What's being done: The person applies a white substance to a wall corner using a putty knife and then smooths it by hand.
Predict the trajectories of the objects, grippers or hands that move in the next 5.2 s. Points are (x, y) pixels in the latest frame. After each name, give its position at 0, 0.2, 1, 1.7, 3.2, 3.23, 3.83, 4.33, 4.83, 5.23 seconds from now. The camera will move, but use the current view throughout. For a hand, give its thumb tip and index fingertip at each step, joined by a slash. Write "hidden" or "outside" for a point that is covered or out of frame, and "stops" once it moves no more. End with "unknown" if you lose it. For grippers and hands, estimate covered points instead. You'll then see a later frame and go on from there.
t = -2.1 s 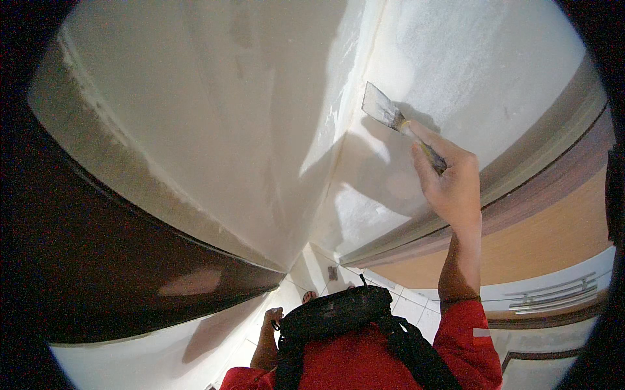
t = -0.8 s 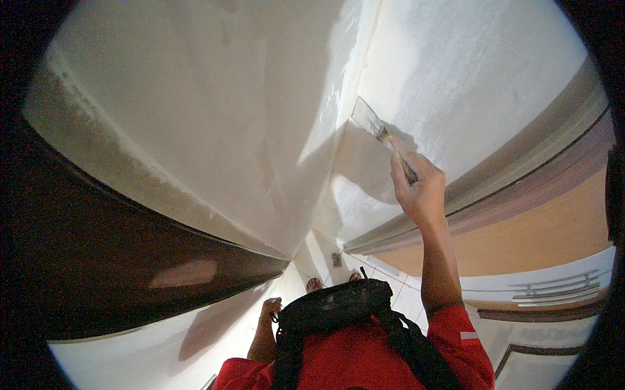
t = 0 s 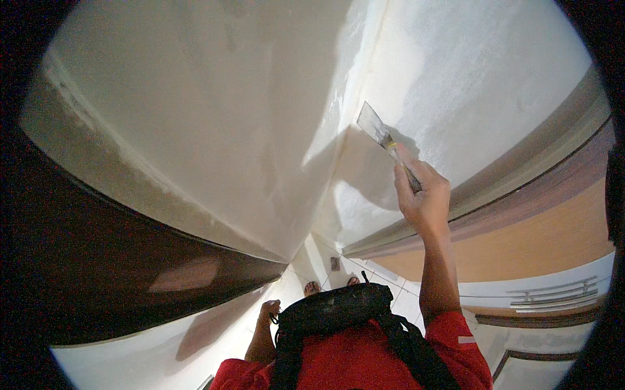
metal putty knife: (387, 141) (384, 141) (393, 139) (398, 129) (370, 158) (372, 160) (361, 176) stops
left hand: (280, 300)/(277, 308) (278, 301)/(276, 309) (283, 300)/(280, 306) (284, 297)/(282, 303) (281, 306)/(278, 312) (281, 306)/(279, 312) (282, 321)/(278, 322) (279, 316)/(276, 316) stops
right hand: (400, 169)/(400, 145) (398, 168)/(397, 144) (406, 167)/(405, 143) (413, 158)/(413, 135) (379, 182)/(381, 165) (381, 184)/(383, 167) (369, 196)/(367, 174) stops

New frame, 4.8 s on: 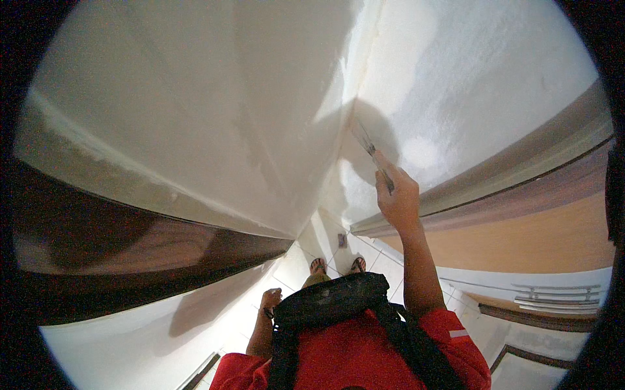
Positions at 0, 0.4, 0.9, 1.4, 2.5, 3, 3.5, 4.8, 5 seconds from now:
metal putty knife: (371, 149) (373, 148) (370, 148) (375, 147) (376, 150) (374, 155) (372, 163) (393, 272) (391, 274)
left hand: (282, 294)/(279, 296) (283, 293)/(280, 296) (284, 292)/(281, 293) (284, 287)/(283, 290) (286, 287)/(283, 288) (281, 282)/(282, 286) (313, 233)/(314, 225) (361, 156)/(341, 137) (381, 150)/(359, 125)
right hand: (381, 172)/(380, 150) (383, 173)/(382, 150) (380, 172)/(380, 151) (386, 171)/(385, 150) (385, 172)/(384, 151) (379, 178)/(379, 156) (378, 187)/(380, 167) (396, 278)/(395, 271) (395, 277)/(391, 273)

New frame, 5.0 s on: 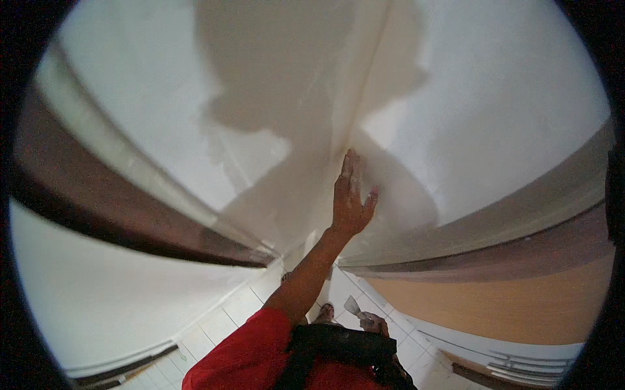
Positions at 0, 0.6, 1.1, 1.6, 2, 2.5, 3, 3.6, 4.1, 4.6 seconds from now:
metal putty knife: (360, 315) (351, 314) (349, 304) (380, 279) (391, 255) (399, 231) (400, 225) (399, 223) (411, 221) (398, 231)
left hand: (373, 187)/(357, 158) (414, 223)/(403, 191) (395, 232)/(386, 216) (378, 233)/(368, 219) (355, 253)/(349, 233) (367, 256)/(361, 236) stops
right hand: (364, 319)/(361, 314) (354, 322)/(355, 315) (349, 310)/(351, 306) (379, 290)/(385, 285) (396, 266)/(402, 262) (408, 242)/(407, 235) (408, 237)/(406, 227) (408, 235)/(406, 226) (419, 231)/(416, 221) (407, 242)/(403, 231)

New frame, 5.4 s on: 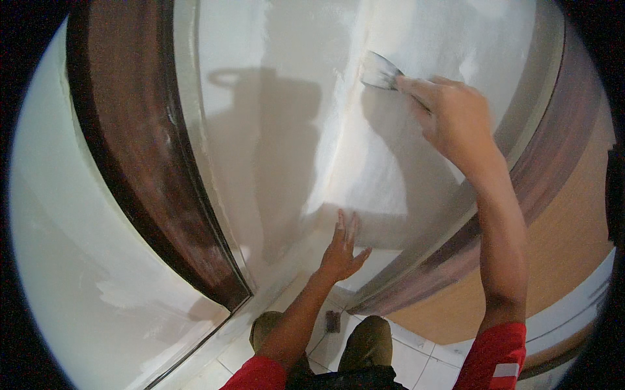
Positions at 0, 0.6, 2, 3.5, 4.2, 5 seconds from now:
metal putty knife: (397, 80) (394, 90) (388, 98) (376, 214) (351, 209) (346, 198)
right hand: (419, 102)/(405, 85) (413, 108)/(401, 91) (405, 120)/(394, 103) (381, 230)/(384, 216) (361, 233)/(359, 213) (358, 219)/(349, 199)

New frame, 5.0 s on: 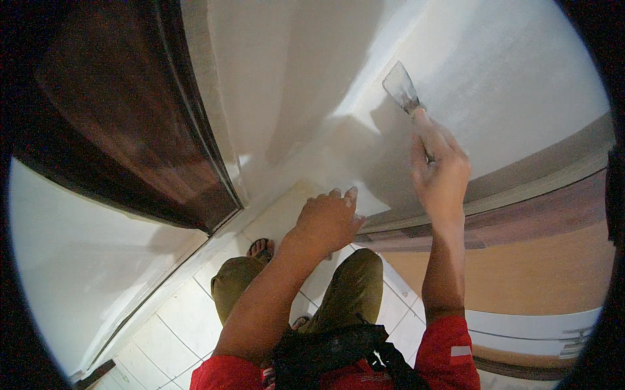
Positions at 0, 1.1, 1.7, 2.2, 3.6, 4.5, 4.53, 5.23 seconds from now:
metal putty knife: (413, 106) (421, 107) (404, 105) (403, 107) (391, 152) (394, 115) (394, 115) (401, 113)
left hand: (360, 220)/(346, 191) (365, 221)/(352, 193) (362, 221)/(348, 196) (359, 219)/(347, 195) (359, 217)/(344, 193) (397, 129)/(386, 93) (397, 128)/(386, 92) (406, 128)/(393, 90)
right hand: (420, 140)/(419, 109) (430, 138)/(430, 108) (413, 143)/(413, 111) (411, 141)/(411, 111) (405, 176)/(410, 164) (405, 134)/(401, 116) (404, 134)/(400, 116) (414, 131)/(408, 113)

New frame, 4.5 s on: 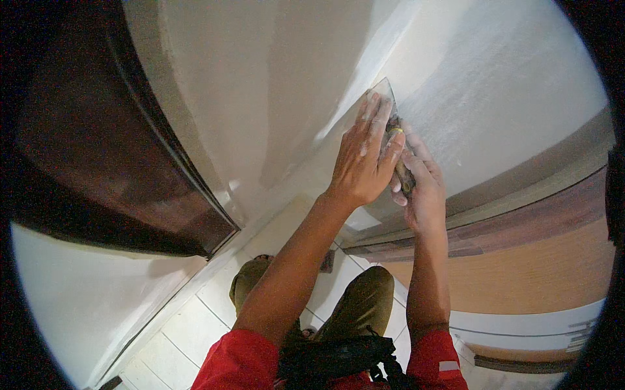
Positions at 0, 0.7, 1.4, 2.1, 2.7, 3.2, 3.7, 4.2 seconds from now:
metal putty knife: (394, 127) (402, 124) (395, 123) (397, 123) (399, 122) (400, 117) (399, 118) (404, 163)
right hand: (406, 146)/(401, 127) (416, 143)/(408, 124) (412, 143)/(404, 125) (410, 144)/(404, 125) (414, 144)/(405, 127) (414, 139)/(405, 121) (413, 142)/(406, 123) (406, 193)/(404, 173)

